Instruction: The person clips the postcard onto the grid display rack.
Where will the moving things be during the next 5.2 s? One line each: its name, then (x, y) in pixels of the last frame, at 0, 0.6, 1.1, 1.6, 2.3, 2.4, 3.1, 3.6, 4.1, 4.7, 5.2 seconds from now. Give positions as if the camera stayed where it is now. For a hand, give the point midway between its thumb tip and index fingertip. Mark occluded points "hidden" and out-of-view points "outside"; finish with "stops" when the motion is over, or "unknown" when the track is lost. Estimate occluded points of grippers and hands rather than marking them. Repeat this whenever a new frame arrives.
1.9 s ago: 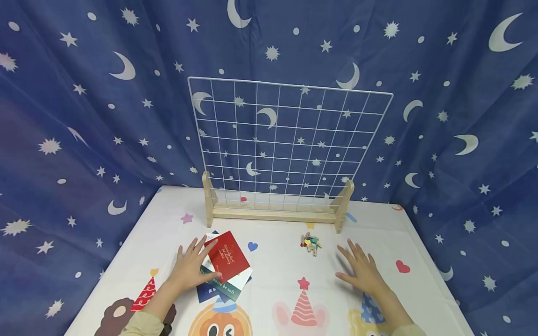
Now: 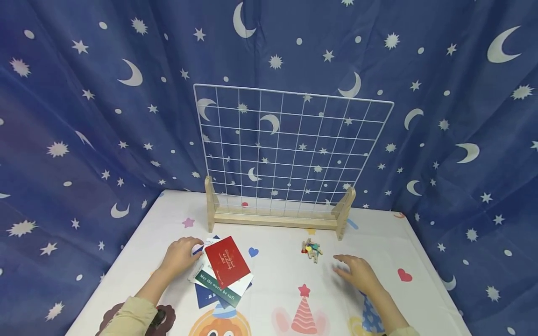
red postcard: (227, 261) (227, 261) (227, 261) (229, 262) (226, 259) (226, 259) (226, 256) (227, 251) (226, 239) (228, 232) (236, 226)
left hand: (201, 248) (213, 239) (221, 244) (220, 252) (218, 253) (218, 252) (217, 242) (215, 235) (211, 227) (213, 223) (219, 219)
right hand: (333, 263) (329, 260) (325, 258) (322, 258) (321, 262) (321, 262) (317, 260) (315, 259) (312, 256) (307, 248) (302, 249)

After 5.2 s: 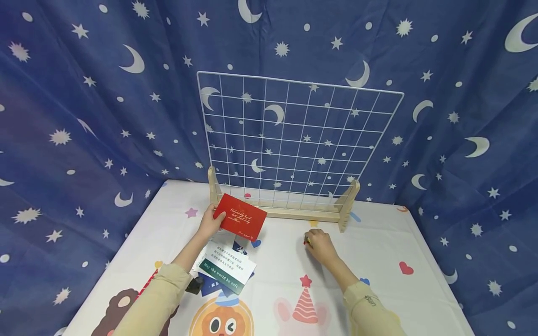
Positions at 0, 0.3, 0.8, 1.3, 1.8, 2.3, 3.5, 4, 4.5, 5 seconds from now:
red postcard: (240, 217) (244, 212) (247, 206) (248, 202) (251, 199) (254, 196) (253, 184) (250, 176) (247, 170) (243, 163)
wooden clip with red heart: (305, 241) hidden hidden hidden (294, 244) (294, 244) (296, 229) (293, 223) (288, 203) (285, 189)
left hand: (222, 211) (226, 208) (227, 203) (228, 200) (231, 195) (233, 192) (231, 181) (229, 174) (226, 169) (221, 162)
right hand: (305, 241) (304, 241) (303, 245) (304, 243) (293, 243) (292, 242) (294, 228) (294, 221) (289, 201) (287, 187)

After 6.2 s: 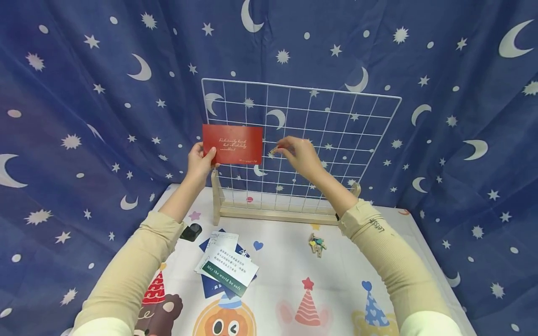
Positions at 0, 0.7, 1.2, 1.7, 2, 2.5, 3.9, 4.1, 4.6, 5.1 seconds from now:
red postcard: (233, 145) (228, 128) (225, 122) (226, 120) (227, 118) (231, 118) stops
wooden clip with red heart: (274, 151) (263, 110) (256, 100) (255, 101) (257, 100) (254, 101) stops
left hand: (212, 146) (208, 130) (206, 124) (208, 120) (209, 119) (212, 119) (208, 117) stops
right hand: (276, 147) (267, 108) (258, 95) (257, 96) (257, 96) (255, 95) (256, 95) (259, 96) (262, 104) (268, 112)

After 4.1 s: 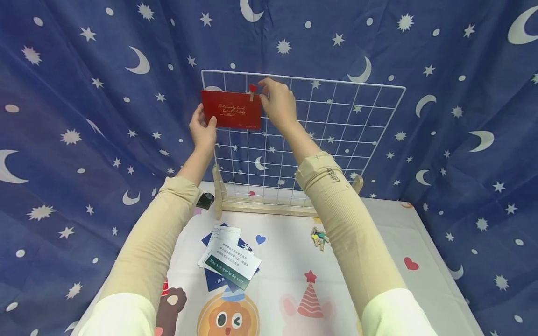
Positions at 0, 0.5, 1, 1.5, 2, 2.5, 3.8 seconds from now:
left hand: (207, 110) (208, 107) (204, 108) (210, 111) (223, 122) (221, 138) (234, 208)
right hand: (259, 89) (262, 97) (268, 105) (278, 111) (293, 120) (309, 128) (326, 206)

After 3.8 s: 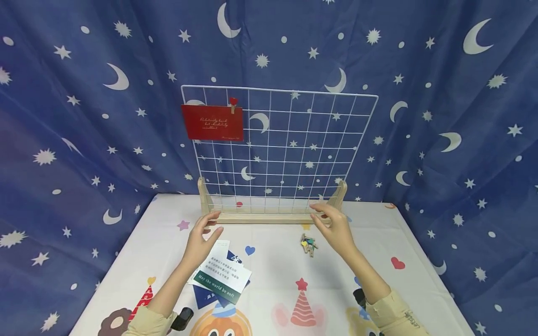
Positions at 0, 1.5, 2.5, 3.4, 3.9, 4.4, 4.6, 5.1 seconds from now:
white and green postcard: (222, 276) (222, 276) (223, 277) (216, 273) (213, 271) (211, 268) (210, 268) (213, 263)
left hand: (219, 219) (217, 255) (211, 265) (205, 269) (200, 262) (197, 262) (196, 262) (200, 256)
right hand: (310, 212) (327, 245) (330, 238) (323, 239) (317, 240) (314, 243) (314, 245) (312, 248)

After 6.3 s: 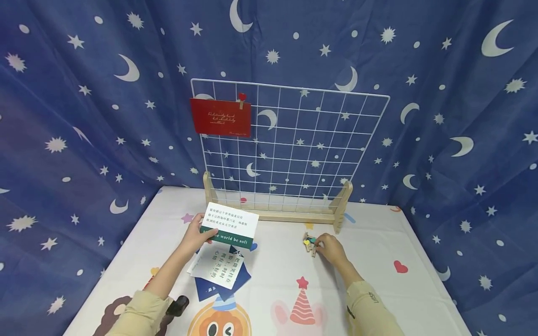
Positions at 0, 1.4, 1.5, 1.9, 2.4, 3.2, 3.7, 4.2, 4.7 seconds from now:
white and green postcard: (229, 226) (247, 207) (248, 206) (251, 203) (257, 196) (270, 183) (273, 173) (277, 165) (280, 159)
small wooden clip: (314, 250) (317, 250) (317, 251) (316, 250) (316, 249) (312, 241) (313, 226) (313, 210) (316, 196)
left hand: (213, 222) (230, 204) (230, 203) (233, 199) (239, 194) (252, 182) (255, 174) (259, 167) (263, 159)
right hand: (315, 248) (317, 251) (317, 251) (316, 248) (316, 249) (313, 242) (313, 225) (314, 208) (319, 193)

